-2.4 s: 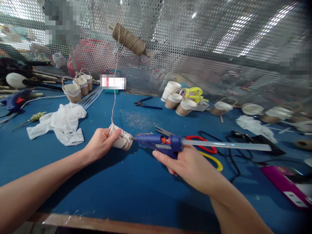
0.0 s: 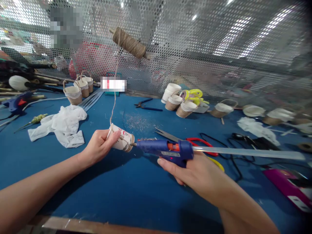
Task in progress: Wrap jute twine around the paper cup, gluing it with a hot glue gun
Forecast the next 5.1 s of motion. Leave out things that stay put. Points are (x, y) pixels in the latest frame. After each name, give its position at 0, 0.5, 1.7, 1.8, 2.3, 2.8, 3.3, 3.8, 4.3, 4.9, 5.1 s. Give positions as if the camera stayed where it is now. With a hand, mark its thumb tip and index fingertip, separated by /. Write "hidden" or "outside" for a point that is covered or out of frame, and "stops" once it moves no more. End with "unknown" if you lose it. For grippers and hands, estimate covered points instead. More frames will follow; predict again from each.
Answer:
blue hot glue gun: (169, 150) (171, 144) (173, 146) (173, 148) (168, 151) (171, 146) (172, 139) (170, 142) (171, 134) (169, 119) (168, 121)
left hand: (120, 132)/(124, 144) (122, 137)/(122, 150) (121, 135)/(121, 148) (120, 134)/(122, 147) (120, 132)/(122, 144) (121, 135)/(122, 148) (121, 139)/(121, 153) (121, 139)/(120, 153) (120, 138)/(121, 150) (119, 134)/(116, 149) (120, 136)/(118, 150)
right hand: (158, 159)/(161, 164) (161, 153)/(170, 162) (161, 157)/(182, 178) (160, 157)/(176, 174) (158, 161)/(159, 163) (161, 154)/(186, 178) (163, 148)/(168, 159) (162, 151)/(170, 162) (163, 144)/(171, 152) (169, 122)/(170, 122) (169, 120)/(170, 119)

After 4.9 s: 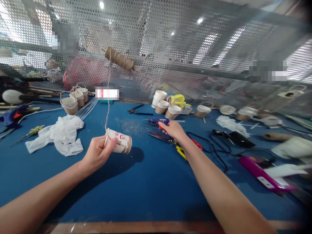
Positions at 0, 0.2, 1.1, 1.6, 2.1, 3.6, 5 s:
white printed paper cup: (119, 142) (119, 142) (125, 153) (125, 153) (125, 153) (120, 143) (120, 144)
jute twine strand: (107, 116) (107, 116) (145, 117) (143, 121) (139, 124) (121, 126) (121, 124)
left hand: (116, 138)/(114, 152) (117, 139)/(116, 153) (128, 149)/(129, 158) (127, 152)/(130, 159) (126, 154)/(126, 164) (122, 144)/(126, 146) (122, 141)/(124, 150)
right hand: (159, 124)/(160, 124) (159, 123)/(160, 122) (138, 126)/(136, 128) (137, 130)/(135, 132) (133, 135)/(132, 138) (131, 146)/(134, 148) (130, 149)/(134, 150)

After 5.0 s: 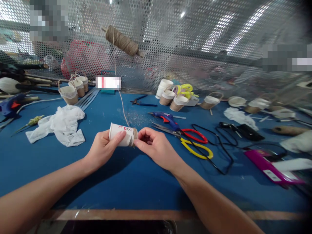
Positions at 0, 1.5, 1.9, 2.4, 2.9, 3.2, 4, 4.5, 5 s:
white printed paper cup: (123, 135) (124, 135) (124, 135) (129, 141) (135, 144) (135, 146) (131, 145) (134, 152) (140, 171)
jute twine strand: (124, 115) (128, 116) (128, 116) (130, 115) (122, 114) (121, 115) (116, 114) (121, 101) (119, 106)
spool of jute twine: (122, 41) (122, 41) (122, 41) (122, 41) (122, 41) (122, 41) (122, 41) (122, 41) (124, 34)
left hand: (125, 133)/(127, 141) (128, 136)/(132, 136) (128, 136)/(132, 137) (132, 141)/(132, 150) (139, 136)/(136, 150) (140, 136)/(135, 149) (134, 135)/(133, 147) (138, 137)/(139, 156) (146, 154)/(147, 175)
right hand: (134, 141)/(138, 142) (135, 140)/(139, 142) (135, 141)/(140, 143) (140, 126)/(132, 129) (128, 127)/(126, 126) (127, 132)/(124, 129) (131, 116)/(127, 115) (116, 69)/(114, 75) (122, 137)/(116, 141)

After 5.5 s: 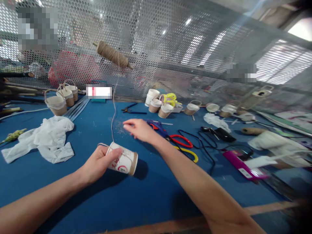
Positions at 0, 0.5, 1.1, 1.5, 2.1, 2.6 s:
white printed paper cup: (123, 160) (118, 151) (115, 146) stops
blue hot glue gun: (158, 126) (155, 124) (150, 134) (149, 142) (149, 144) (150, 146)
left hand: (126, 150)/(125, 166) (119, 143)/(124, 154) (116, 139)/(118, 152) (115, 139)/(115, 152) (115, 139)/(113, 154) (115, 139)/(116, 153)
right hand: (125, 126)/(123, 125) (154, 124)/(154, 122) (145, 143)/(146, 147) (144, 151)/(156, 162) (145, 154)/(148, 159) (150, 152)/(146, 157)

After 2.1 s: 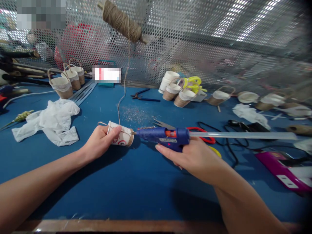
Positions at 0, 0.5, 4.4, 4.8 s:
blue hot glue gun: (165, 136) (166, 139) (175, 142) (180, 140)
left hand: (122, 127)/(120, 143) (122, 127)/(123, 143) (122, 128)/(128, 139) (123, 131)/(126, 145)
right hand: (157, 147)/(160, 153) (163, 145)/(157, 150) (179, 152)/(159, 153) (166, 148)/(164, 147)

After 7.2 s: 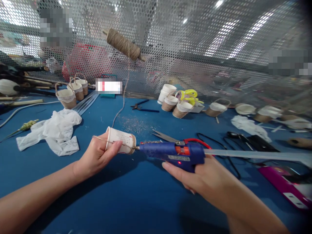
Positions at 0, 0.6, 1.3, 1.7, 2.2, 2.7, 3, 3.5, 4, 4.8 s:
white printed paper cup: (121, 141) (124, 147) (125, 148) (125, 150) (130, 162) stops
blue hot glue gun: (175, 153) (177, 147) (176, 122) (168, 122) (171, 130) stops
jute twine strand: (118, 114) (115, 115) (114, 115) (112, 115) (109, 120) (122, 125) (136, 124) (138, 124) (138, 127) (132, 134)
left hand: (121, 143)/(129, 152) (125, 155)/(129, 160) (124, 151)/(130, 160) (124, 149)/(128, 161) (127, 156)/(123, 168) (131, 157)/(128, 170) (134, 160)/(131, 173) (133, 160)/(130, 176) (130, 163)/(131, 178) (127, 167)/(128, 181)
right hand: (165, 166)/(183, 185) (164, 154)/(181, 176) (168, 126)/(171, 133) (165, 122)/(166, 122) (114, 151)/(115, 142) (133, 128)/(134, 132) (148, 128)/(149, 134) (153, 130)/(154, 136) (150, 131)/(150, 138) (142, 137)/(142, 142)

